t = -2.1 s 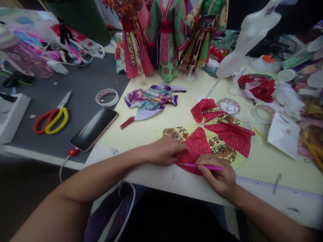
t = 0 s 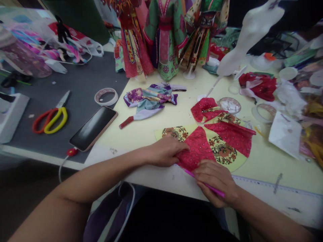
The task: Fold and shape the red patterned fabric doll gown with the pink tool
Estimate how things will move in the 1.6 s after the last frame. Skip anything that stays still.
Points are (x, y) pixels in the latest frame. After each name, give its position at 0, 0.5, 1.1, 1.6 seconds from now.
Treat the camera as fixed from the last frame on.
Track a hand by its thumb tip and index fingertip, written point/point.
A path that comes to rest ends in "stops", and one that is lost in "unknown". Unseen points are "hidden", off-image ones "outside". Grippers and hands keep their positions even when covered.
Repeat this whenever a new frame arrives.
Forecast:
pink pen-shaped tool: (203, 182) (200, 180) (201, 165) (201, 165)
left hand: (178, 158)/(183, 157) (181, 158)/(190, 154) (138, 117)/(138, 99) (98, 131)/(81, 113)
right hand: (200, 182)/(194, 181) (203, 189)/(190, 183) (202, 175)/(192, 169) (202, 175)/(192, 170)

